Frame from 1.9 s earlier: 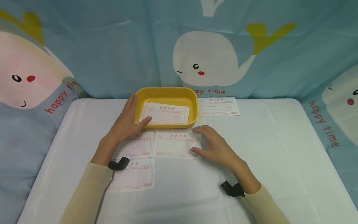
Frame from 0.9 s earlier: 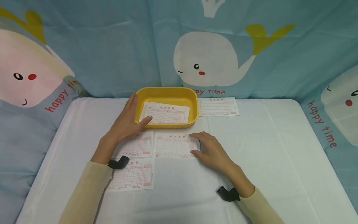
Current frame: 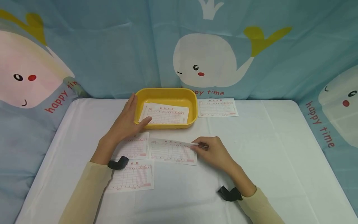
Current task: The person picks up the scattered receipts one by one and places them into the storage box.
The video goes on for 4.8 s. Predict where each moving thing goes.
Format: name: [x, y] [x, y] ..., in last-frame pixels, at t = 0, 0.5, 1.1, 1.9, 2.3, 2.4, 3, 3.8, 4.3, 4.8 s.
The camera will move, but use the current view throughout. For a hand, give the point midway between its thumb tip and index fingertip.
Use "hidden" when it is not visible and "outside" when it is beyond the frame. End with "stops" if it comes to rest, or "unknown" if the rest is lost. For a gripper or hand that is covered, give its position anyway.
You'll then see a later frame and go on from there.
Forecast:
white receipt with red print: [174, 151] [176, 141] [176, 121] [171, 103] [168, 107] [168, 109] [164, 116] stops
right hand: [188, 149] [194, 140] [195, 120] [187, 97] [182, 99] [181, 100] [176, 96] [155, 117] [149, 145] [140, 166]

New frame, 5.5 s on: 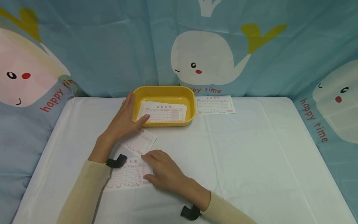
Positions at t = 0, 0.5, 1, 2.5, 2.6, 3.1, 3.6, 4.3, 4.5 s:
white receipt with red print: [129, 173] [128, 176] [129, 187] [162, 140] [164, 135] [170, 107] [166, 98] [167, 99] [159, 109]
right hand: [138, 168] [136, 171] [139, 170] [181, 135] [184, 131] [189, 107] [183, 95] [178, 89] [179, 82]

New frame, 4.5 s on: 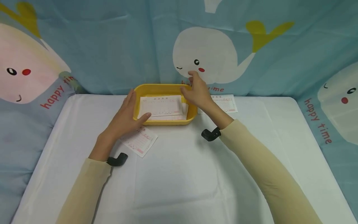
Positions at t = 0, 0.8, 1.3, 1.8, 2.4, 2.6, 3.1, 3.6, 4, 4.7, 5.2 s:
white receipt with red print: [139, 141] [139, 141] [139, 141] [139, 141] [133, 143] [132, 143] [130, 147] [143, 145] [155, 143] [161, 139] [169, 117]
right hand: [180, 80] [171, 98] [160, 124] [149, 141] [140, 142] [139, 143] [139, 143] [160, 140] [171, 136] [178, 129] [186, 109]

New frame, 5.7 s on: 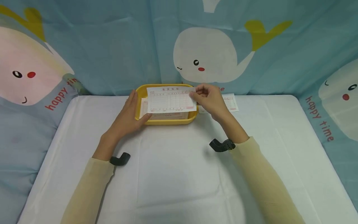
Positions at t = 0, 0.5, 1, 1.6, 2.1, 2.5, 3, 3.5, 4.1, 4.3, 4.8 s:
white receipt with red print: [171, 100] [169, 97] [165, 110] stops
white receipt with red print: [230, 102] [230, 102] [230, 102] [230, 102] [230, 102] [230, 102] [218, 102] [217, 102] [217, 104] [218, 106] [219, 111]
right hand: [188, 94] [182, 90] [176, 86] [193, 88] [210, 93] [220, 96] [225, 98] [226, 98] [229, 100] [229, 103] [231, 108]

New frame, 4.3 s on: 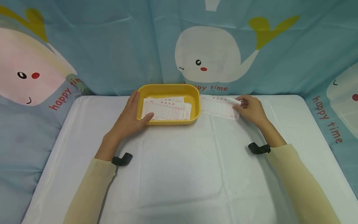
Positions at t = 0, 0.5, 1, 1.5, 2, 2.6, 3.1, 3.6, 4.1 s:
white receipt with red print: [220, 107] [221, 111] [224, 107] [227, 102] [220, 101] [199, 100] [189, 95] [178, 93] [164, 110]
right hand: [233, 103] [234, 108] [238, 109] [243, 104] [237, 104] [216, 99] [204, 93] [191, 88] [188, 76]

